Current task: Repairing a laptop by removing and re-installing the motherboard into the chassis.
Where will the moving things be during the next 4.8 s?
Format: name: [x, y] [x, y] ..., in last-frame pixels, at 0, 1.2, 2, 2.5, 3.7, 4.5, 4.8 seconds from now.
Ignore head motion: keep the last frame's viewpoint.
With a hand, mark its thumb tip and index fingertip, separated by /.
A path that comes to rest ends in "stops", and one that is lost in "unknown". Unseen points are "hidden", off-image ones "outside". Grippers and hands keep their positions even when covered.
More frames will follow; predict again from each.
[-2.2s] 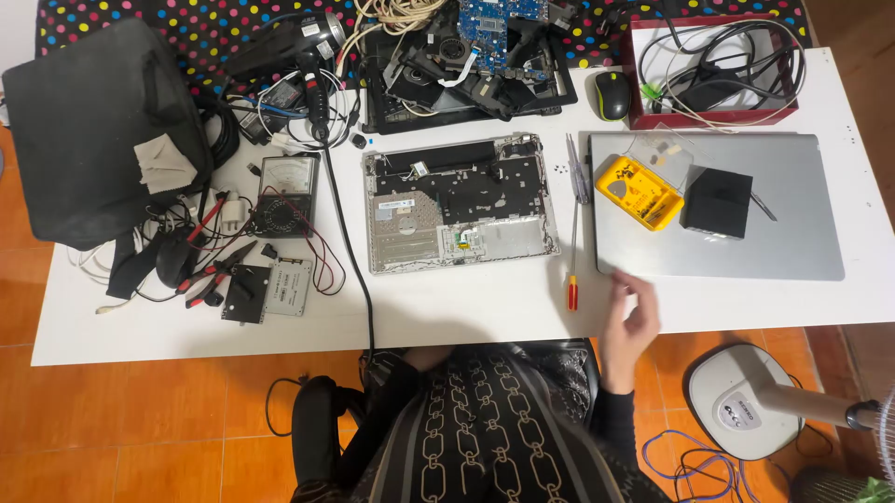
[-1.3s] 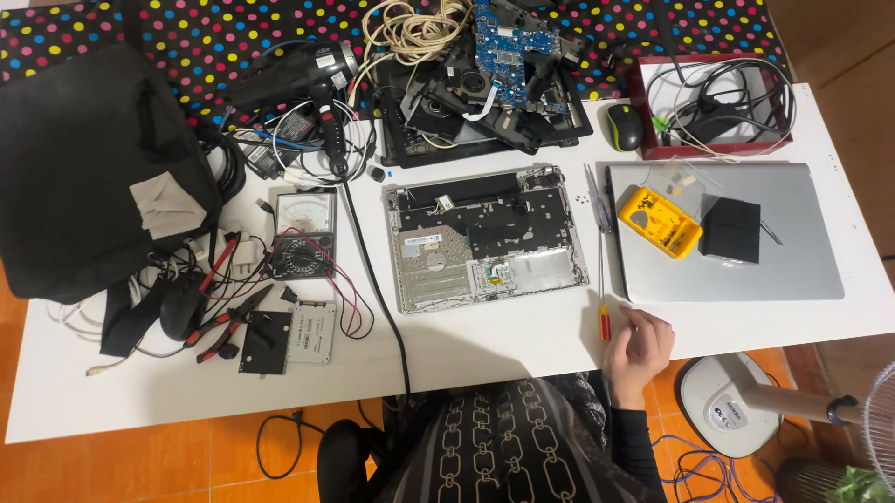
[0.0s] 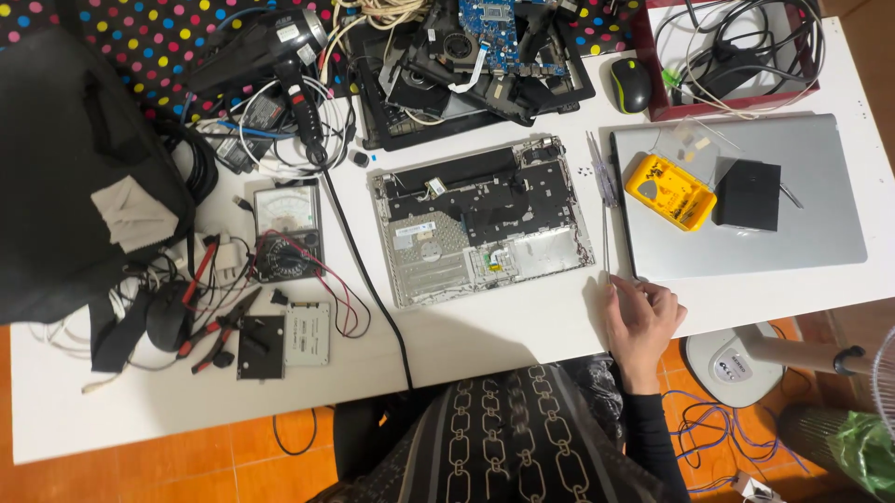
left hand: [466, 356]/[468, 331] [430, 204]/[414, 172] [436, 212]/[427, 186] [439, 204]/[434, 180] [469, 219]/[457, 187] [473, 221]/[457, 183] [478, 220]/[458, 181]
right hand: [608, 291]/[615, 277] [620, 309]/[626, 294] [563, 180]/[556, 171] [551, 186]/[550, 169] [541, 197]/[548, 169] stops

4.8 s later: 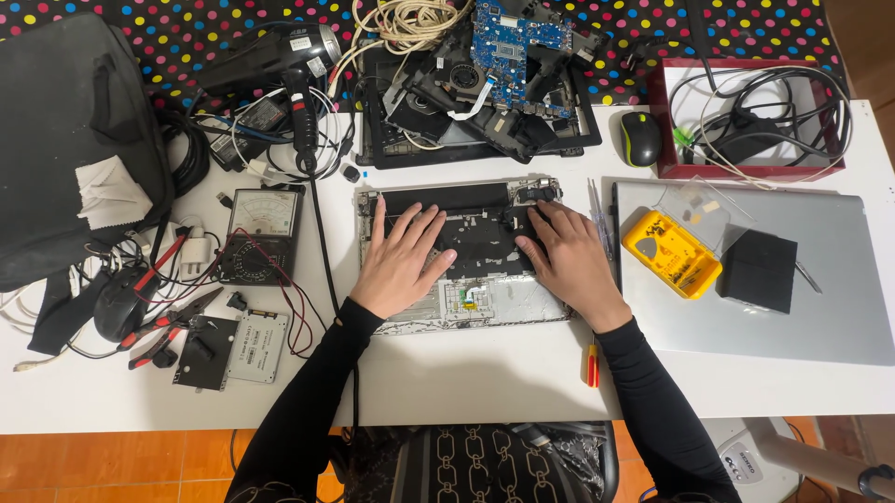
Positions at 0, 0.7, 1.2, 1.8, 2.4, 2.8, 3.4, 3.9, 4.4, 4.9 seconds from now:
left hand: [451, 256]/[438, 213] [452, 257]/[439, 212] [456, 256]/[442, 212] [472, 251]/[460, 215] [474, 247]/[460, 212] [480, 253]/[462, 212] [479, 252]/[467, 212] [516, 252]/[481, 215] [507, 252]/[488, 208] [510, 256]/[495, 211]

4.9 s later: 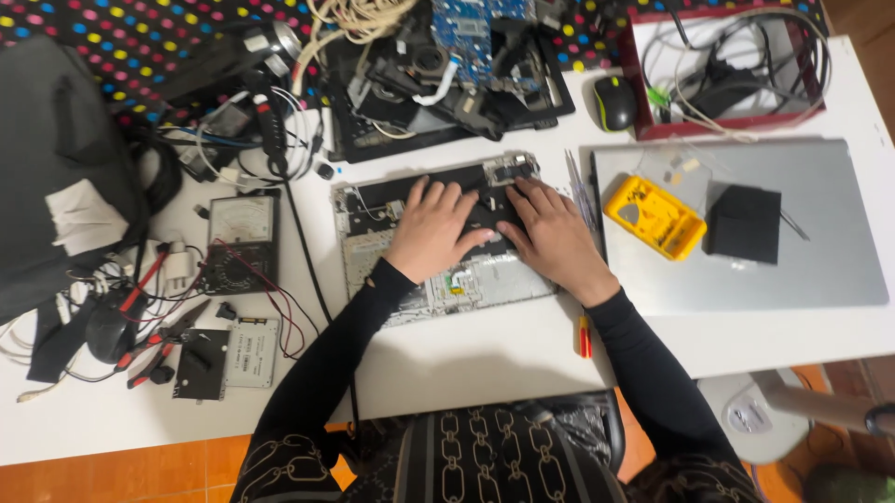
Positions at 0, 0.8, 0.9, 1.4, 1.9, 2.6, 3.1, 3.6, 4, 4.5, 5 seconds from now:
left hand: [490, 235]/[471, 192] [485, 235]/[465, 198] [486, 234]/[466, 196] [482, 236]/[465, 194] [480, 242]/[464, 192] [484, 244]/[470, 199] [490, 243]/[472, 196] [493, 249]/[472, 198] [436, 233]/[425, 207] [444, 234]/[425, 213] [376, 172]/[369, 158]
right hand: [500, 228]/[511, 189] [500, 227]/[503, 200] [498, 229]/[500, 202] [492, 235]/[496, 203] [491, 235]/[495, 203] [492, 234]/[498, 204] [493, 235]/[496, 207] [494, 233]/[498, 202] [496, 229]/[497, 202] [494, 228]/[494, 205] [488, 228]/[487, 201]

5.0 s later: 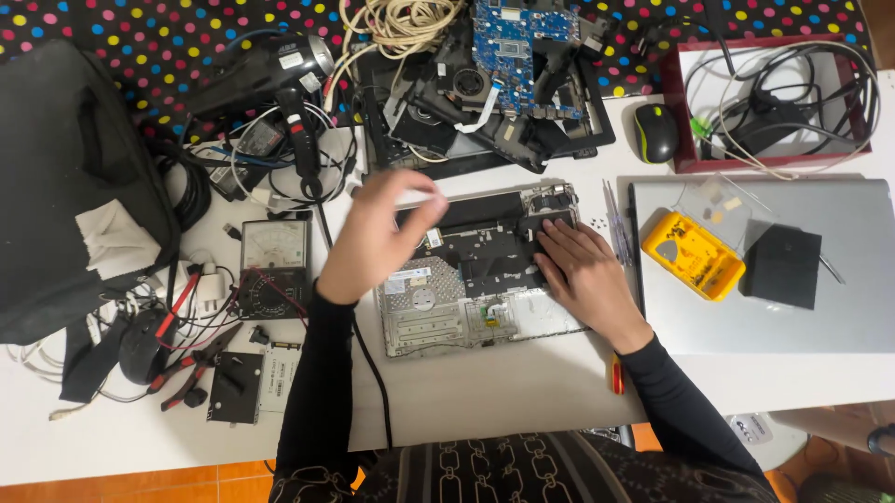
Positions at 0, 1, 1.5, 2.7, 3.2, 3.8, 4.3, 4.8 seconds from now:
small blue USB board with white ribbon cable: [498, 84] [498, 84] [498, 84] [514, 95] [434, 184] [417, 272] [414, 262] [414, 258]
left hand: [445, 209]/[433, 191] [90, 250]/[177, 242] [35, 374]/[80, 358] [130, 332]/[144, 331] [356, 263]/[346, 209] [396, 311]/[411, 240] [416, 311]/[373, 223] [408, 300]/[382, 238]
right hand: [540, 261]/[540, 233] [586, 227]/[583, 213] [547, 154]/[549, 137] [524, 113]/[529, 97] [453, 219]/[441, 195] [430, 297]/[416, 281] [435, 258]/[423, 233] [421, 275]/[422, 260]

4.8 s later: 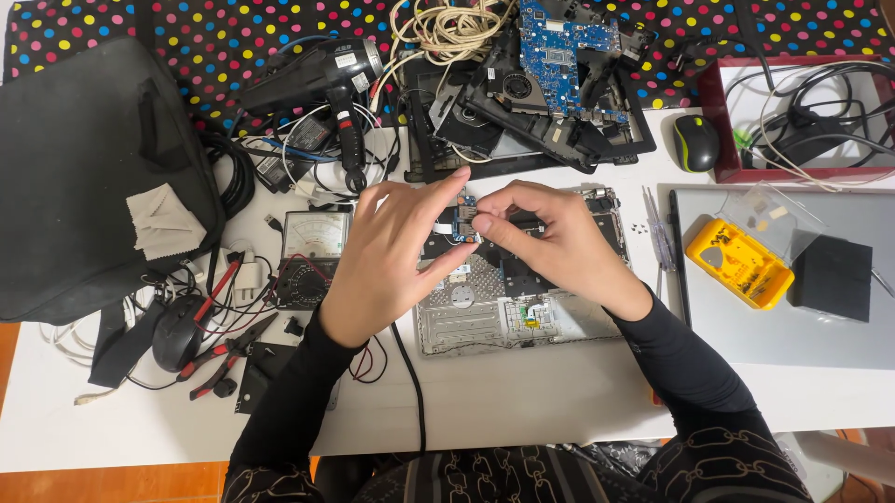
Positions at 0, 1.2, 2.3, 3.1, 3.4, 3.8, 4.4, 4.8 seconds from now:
small blue USB board with white ribbon cable: [466, 219] [462, 210] [461, 202] [427, 242] [423, 242] [423, 256] stops
left hand: [469, 247]/[460, 173] [460, 240]/[462, 185] [445, 222]/[457, 216] [422, 254]/[421, 230] [422, 254]/[417, 228] [420, 271]/[401, 220] [431, 284]/[416, 243] [428, 281]/[418, 247]
right hand: [482, 226]/[481, 214] [497, 219]/[497, 196] [458, 235]/[475, 175] [438, 276]/[429, 214] [430, 276]/[425, 219] [438, 287]/[430, 239] [442, 283]/[425, 243] [444, 278]/[445, 260]

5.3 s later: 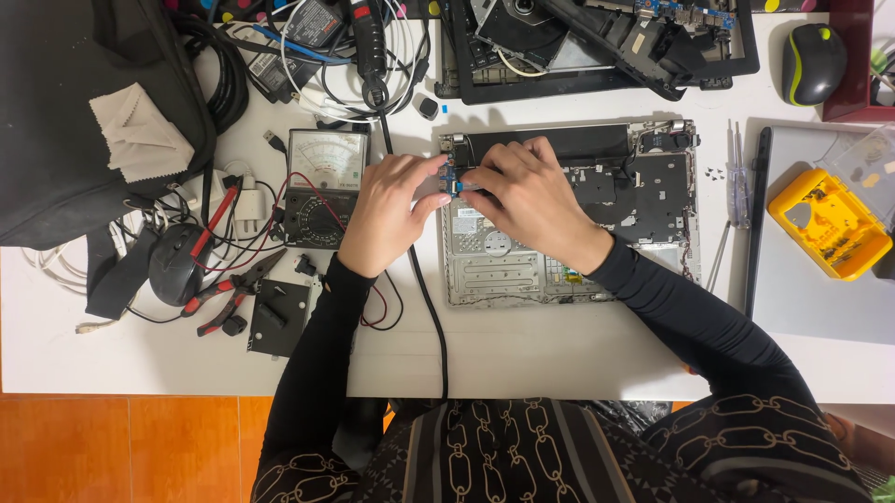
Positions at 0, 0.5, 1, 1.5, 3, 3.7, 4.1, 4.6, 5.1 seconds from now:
red and yellow screwdriver: [719, 258] [719, 258] [719, 258] [719, 258] [719, 258] outside outside outside outside
left hand: [450, 198]/[445, 158] [452, 205]/[444, 160] [452, 204]/[447, 162] [448, 201]/[442, 165] [468, 191]/[464, 180] [456, 193]/[449, 183] [452, 198]/[448, 177] [441, 196]/[435, 186] [438, 197]/[430, 189]
right hand: [467, 199]/[471, 185] [470, 201]/[474, 189] [472, 200]/[462, 185] [467, 200]/[463, 186] [719, 329]/[747, 319] outside outside outside [870, 195]/outside

